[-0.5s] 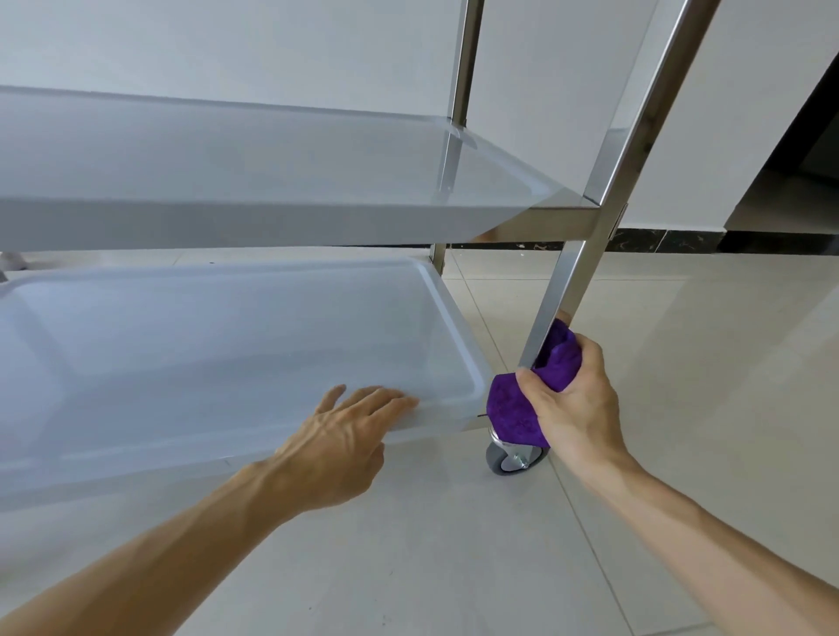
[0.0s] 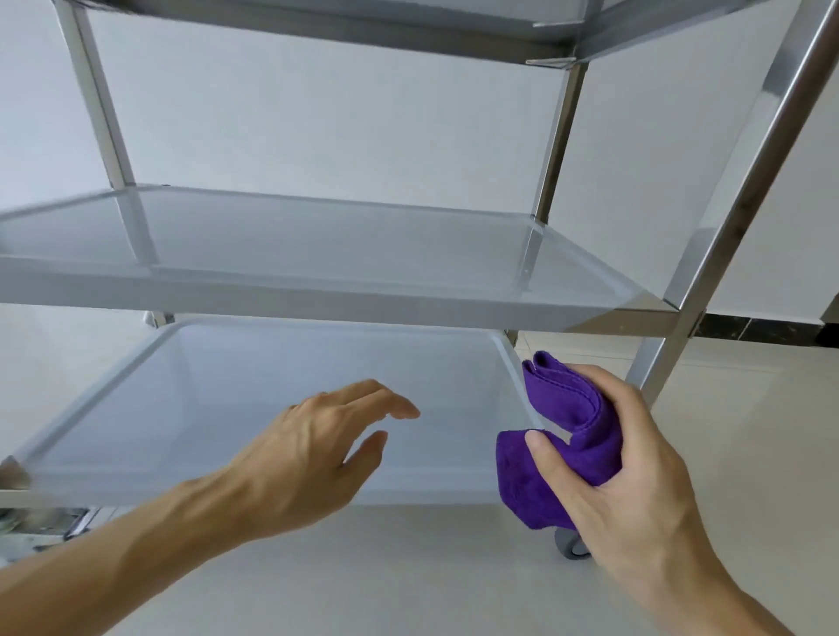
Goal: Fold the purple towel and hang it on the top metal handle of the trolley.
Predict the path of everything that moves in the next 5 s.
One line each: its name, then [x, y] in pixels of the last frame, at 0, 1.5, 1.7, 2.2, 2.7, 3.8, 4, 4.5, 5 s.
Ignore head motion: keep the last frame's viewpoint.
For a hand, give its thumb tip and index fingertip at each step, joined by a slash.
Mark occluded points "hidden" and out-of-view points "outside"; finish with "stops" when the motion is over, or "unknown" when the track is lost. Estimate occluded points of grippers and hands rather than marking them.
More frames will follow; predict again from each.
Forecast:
purple towel: [564, 439] outside outside [517, 5] [497, 36] [458, 56] [452, 56] [453, 56] outside
three-tier metal trolley: [341, 256] outside outside [434, 18] [438, 49] [418, 73] [416, 77] stops
left hand: [384, 428]/[420, 409] outside outside outside [376, 3]/[377, 28] [367, 34]/[369, 48] [364, 36]/[367, 51] [364, 34]/[367, 44] outside
right hand: [531, 443]/[565, 371] outside outside outside [491, 2]/[488, 1] [452, 27]/[450, 30] [445, 29]/[445, 30] [440, 31]/[444, 29] outside

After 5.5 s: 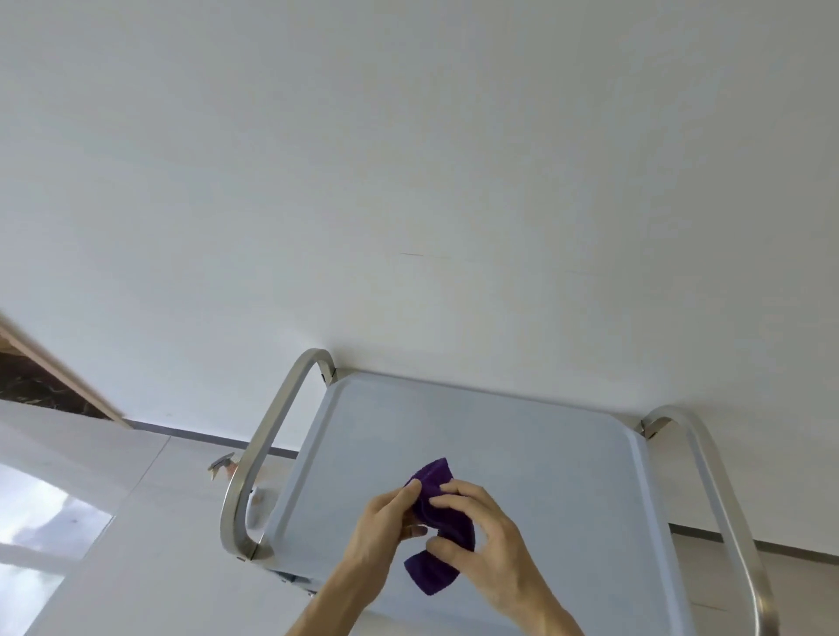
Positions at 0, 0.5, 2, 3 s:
purple towel: [442, 525] [424, 505] [302, 481] [268, 412]
left hand: [419, 485]/[443, 501] [390, 467]/[400, 494] [192, 406]/[217, 422] [192, 362]/[205, 360]
right hand: [430, 541]/[430, 505] [449, 463]/[448, 453] [409, 465]/[395, 460] [328, 412]/[335, 402]

